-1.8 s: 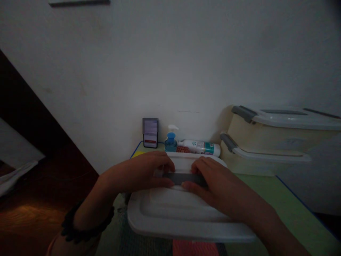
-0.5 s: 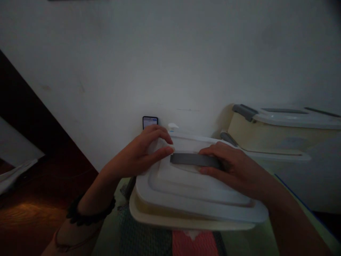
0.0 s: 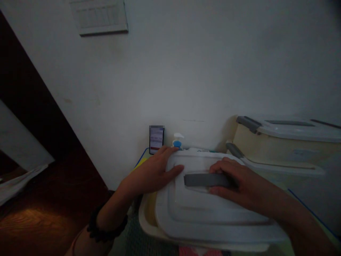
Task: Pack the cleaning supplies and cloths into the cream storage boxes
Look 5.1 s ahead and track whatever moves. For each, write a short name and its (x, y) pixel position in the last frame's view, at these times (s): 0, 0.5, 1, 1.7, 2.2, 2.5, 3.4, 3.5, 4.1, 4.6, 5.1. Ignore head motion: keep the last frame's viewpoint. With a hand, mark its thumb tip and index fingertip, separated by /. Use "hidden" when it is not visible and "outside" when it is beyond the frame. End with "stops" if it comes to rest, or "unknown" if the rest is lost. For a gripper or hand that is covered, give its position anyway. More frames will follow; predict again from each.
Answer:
white box lid with grey handle: (213, 195) (201, 187) hidden (326, 230) (310, 235) (315, 231) stops
large cream storage box: (186, 238) (186, 238) (186, 238) (186, 238) (186, 238) (186, 238) (198, 203) (202, 204) (235, 213) (233, 210) (233, 209)
left hand: (183, 167)/(181, 150) (177, 149)/(179, 138) (183, 154)/(190, 151) (183, 171)/(184, 167) (182, 169)/(181, 167) (174, 165)/(174, 159) (169, 162)/(164, 169) (170, 160)/(166, 165) (170, 170)/(176, 172) (160, 166)/(162, 153) (181, 161)/(176, 147)
right hand: (210, 188)/(210, 179) (213, 178)/(211, 170) (224, 163)/(232, 175) (284, 198)/(294, 217) (272, 210)/(279, 222) (266, 204)/(272, 210) (214, 171)/(211, 174) (216, 171)/(213, 176) (236, 171)/(238, 177) (230, 173)/(230, 177) (229, 172)/(230, 178)

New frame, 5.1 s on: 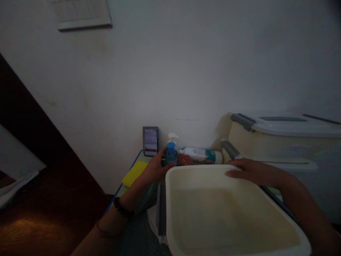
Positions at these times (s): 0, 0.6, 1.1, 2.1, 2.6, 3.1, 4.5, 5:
large cream storage box: (229, 212) (276, 217) (281, 216) (280, 208) stops
red patterned canister: (184, 161) (184, 161) (191, 169) (189, 158) (198, 157) (212, 164) (209, 168) (215, 171)
left hand: (176, 163)/(170, 148) (173, 157)/(177, 150) (193, 173)/(197, 161) (188, 157)/(179, 128) (197, 177)/(190, 131) (212, 206)/(206, 132) (204, 200)/(196, 132) (204, 200)/(206, 136)
right hand: (225, 172)/(226, 177) (277, 176)/(263, 182) (305, 174)/(274, 184) (199, 171)/(207, 132) (213, 168)/(205, 138) (210, 182)/(220, 129) (211, 197)/(215, 141) (223, 192)/(213, 143)

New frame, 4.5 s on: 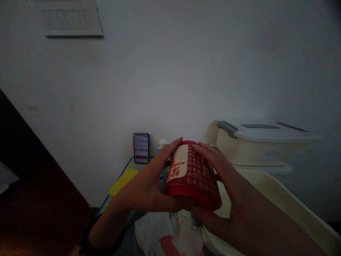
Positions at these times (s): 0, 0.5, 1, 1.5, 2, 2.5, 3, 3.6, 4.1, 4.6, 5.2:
red patterned canister: (193, 176) (198, 178) (197, 182) (215, 184) (235, 214) (218, 220) (228, 233) stops
white folded tissue: (153, 231) (153, 231) (153, 231) (153, 231) (153, 231) (153, 231) (153, 231) (153, 231) (153, 231) (154, 227) (157, 200)
left hand: (189, 208)/(182, 140) (189, 208)/(190, 144) (195, 228)/(191, 145) (204, 239)/(200, 145) (199, 222)/(204, 188) (197, 223)/(202, 190) (160, 157)/(156, 159) (165, 177)/(164, 159) unknown
right hand: (196, 204)/(198, 149) (207, 199)/(196, 151) (203, 209)/(195, 152) (223, 209)/(212, 156) (239, 233)/(216, 190) (226, 241)/(196, 193) (192, 189)/(186, 175) (184, 204)/(179, 188) (187, 201)/(183, 189) (186, 201)/(181, 189) (184, 202)/(180, 193)

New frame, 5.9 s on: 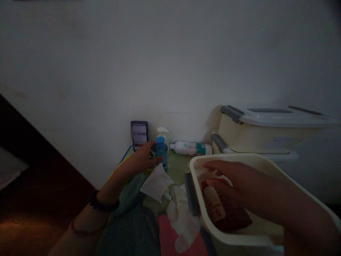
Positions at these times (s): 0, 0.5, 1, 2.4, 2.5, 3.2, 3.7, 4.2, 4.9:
large cream storage box: (256, 203) (258, 204) (260, 207) (259, 202) (266, 201) (294, 207) stops
white folded tissue: (157, 184) (157, 186) hidden (200, 196) stops
thin white wipe: (180, 196) (180, 196) (180, 196) (180, 196) (180, 196) (199, 178) hidden hidden hidden
crumpled off-white wipe: (184, 224) (184, 224) hidden (156, 202) (159, 204) (167, 211) stops
left hand: (163, 158)/(159, 148) (164, 168)/(153, 177) unknown

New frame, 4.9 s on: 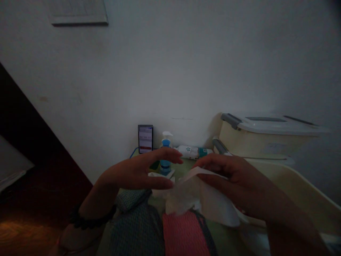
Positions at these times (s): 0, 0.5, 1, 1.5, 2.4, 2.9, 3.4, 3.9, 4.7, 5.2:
thin white wipe: (205, 193) (199, 183) (171, 166) (180, 163) (176, 160) (187, 151) (187, 156) (185, 163) (189, 159) (188, 158)
left hand: (172, 184)/(182, 161) (184, 169)/(187, 170) (177, 142)/(177, 149) (171, 144)/(168, 124) (171, 139)/(169, 137) (176, 145)/(172, 130) (173, 153)/(176, 142) (181, 144)/(177, 145) (181, 150)/(181, 145) (180, 147)/(181, 149)
right hand: (197, 170)/(193, 173) (210, 158)/(210, 149) (186, 165)/(191, 191) (203, 147)/(198, 148) (194, 157)/(204, 134) (203, 149)/(203, 134) (197, 157)/(192, 146) (201, 146)/(197, 151) (200, 155)/(193, 148) (197, 168)/(190, 163)

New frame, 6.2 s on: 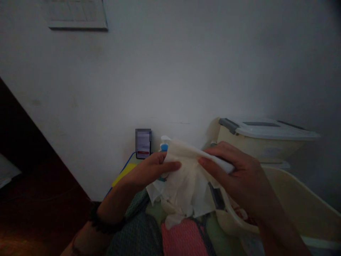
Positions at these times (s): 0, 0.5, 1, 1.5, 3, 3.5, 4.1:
thin white wipe: (191, 171) (183, 170) (194, 172) (244, 153) hidden hidden hidden
crumpled off-white wipe: (174, 212) (174, 212) (174, 212) (174, 212) (176, 179) (175, 171) (176, 164)
left hand: (181, 166)/(183, 167) (173, 154)/(180, 161) (185, 168)/(182, 173) (188, 176)/(185, 181) (178, 167)/(177, 166) (169, 161)/(168, 154) (172, 160)/(166, 143)
right hand: (201, 160)/(196, 159) (195, 165)/(189, 157) (207, 158)/(199, 156) (260, 142)/(251, 140) (220, 173)/(214, 170) (192, 181)/(187, 158) (189, 183)/(188, 180)

